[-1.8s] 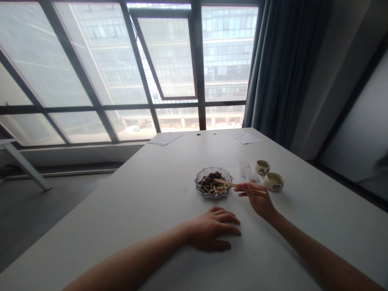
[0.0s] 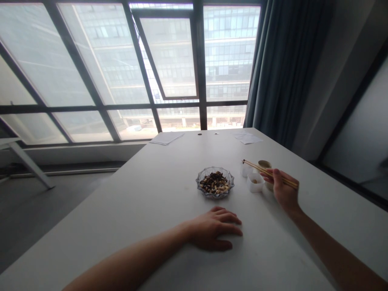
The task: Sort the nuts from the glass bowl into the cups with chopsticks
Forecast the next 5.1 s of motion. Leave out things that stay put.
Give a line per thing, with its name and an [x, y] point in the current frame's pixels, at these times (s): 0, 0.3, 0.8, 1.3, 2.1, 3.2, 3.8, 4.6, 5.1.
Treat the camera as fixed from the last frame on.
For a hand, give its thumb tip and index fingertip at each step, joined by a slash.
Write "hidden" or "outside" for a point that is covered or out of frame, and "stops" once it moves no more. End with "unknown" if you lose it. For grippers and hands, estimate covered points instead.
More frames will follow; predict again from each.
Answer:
pair of wooden chopsticks: [271, 174] [268, 174] [241, 183] [242, 183] [302, 167] [321, 176] [313, 169] [244, 186] [276, 170]
right hand: [273, 168]/[266, 171] [271, 169]/[264, 171] [242, 181]/[237, 182] [244, 179]/[238, 181] [311, 158]/[301, 164] [321, 165]/[319, 170] [319, 157]/[311, 165] [241, 182]/[237, 186] [280, 161]/[272, 166]

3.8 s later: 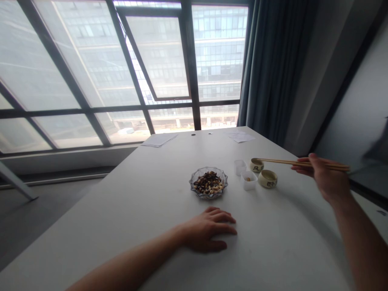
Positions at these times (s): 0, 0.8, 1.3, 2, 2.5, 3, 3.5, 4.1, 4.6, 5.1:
pair of wooden chopsticks: [302, 164] [236, 184] [267, 167] [278, 168] [242, 184] [234, 184] [238, 183] [289, 168] [258, 177] [231, 188]
small pale nut: hidden hidden hidden hidden hidden hidden [213, 181] [247, 170] hidden hidden
right hand: [306, 153]/[300, 160] [233, 182]/[230, 185] [270, 158]/[263, 164] [282, 157]/[275, 166] [242, 179]/[237, 182] [232, 182]/[228, 184] [237, 176]/[233, 181] [288, 154]/[283, 165] [260, 167]/[254, 173] [230, 182]/[226, 186]

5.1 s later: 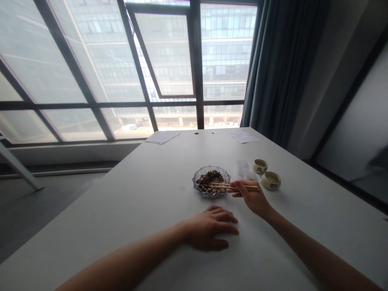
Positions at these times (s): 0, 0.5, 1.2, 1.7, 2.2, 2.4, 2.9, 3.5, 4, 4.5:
pair of wooden chopsticks: [235, 188] [245, 181] [293, 171] [255, 181] [239, 188] [236, 189] [249, 179] [288, 170] [267, 174] [245, 183]
small pale nut: hidden hidden hidden hidden hidden hidden [220, 176] [249, 172] hidden hidden
right hand: [235, 181]/[230, 185] [246, 173]/[241, 179] [291, 158]/[289, 166] [256, 172]/[251, 178] [236, 185]/[232, 189] [234, 187]/[230, 191] [250, 171]/[244, 177] [290, 159]/[285, 167] [270, 166]/[263, 171] [242, 176]/[239, 183]

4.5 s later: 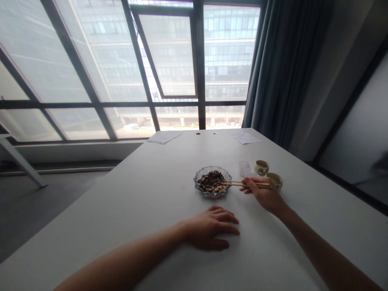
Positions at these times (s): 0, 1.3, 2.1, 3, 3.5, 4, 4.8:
pair of wooden chopsticks: [246, 184] [239, 186] [242, 186] [317, 174] [247, 177] [224, 179] [265, 179]
right hand: [243, 177]/[241, 184] [235, 183]/[232, 186] [238, 180]/[236, 186] [311, 163]/[309, 169] [249, 169]/[244, 175] [223, 174]/[222, 179] [268, 171]/[263, 176]

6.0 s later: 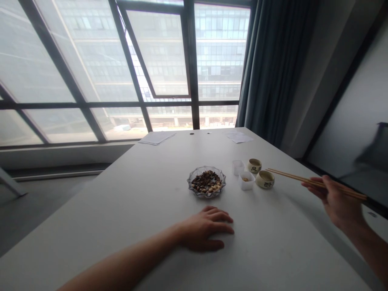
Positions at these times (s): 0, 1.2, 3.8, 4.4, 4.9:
pair of wooden chopsticks: [315, 184] [233, 172] [229, 174] [283, 180] [244, 172]
right hand: [320, 175]/[313, 180] [233, 164]/[231, 171] [223, 169]/[225, 176] [280, 173]/[275, 175] [240, 169]/[237, 175]

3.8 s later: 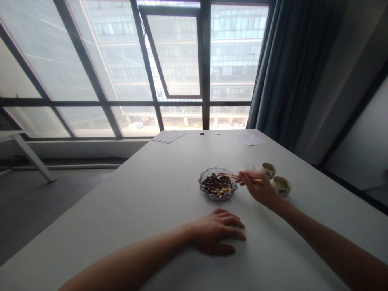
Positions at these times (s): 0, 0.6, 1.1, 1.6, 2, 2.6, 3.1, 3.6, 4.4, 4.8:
pair of wooden chopsticks: [243, 178] [305, 188] [260, 177] [239, 179] [236, 180] [249, 179] [305, 190] [277, 181] [256, 176] [308, 186]
right hand: [238, 172]/[239, 180] [302, 181]/[294, 182] [257, 173]/[252, 178] [234, 178]/[233, 184] [233, 178]/[233, 185] [245, 176]/[243, 183] [301, 185]/[295, 186] [275, 177]/[268, 180] [254, 172]/[249, 178] [305, 181]/[297, 181]

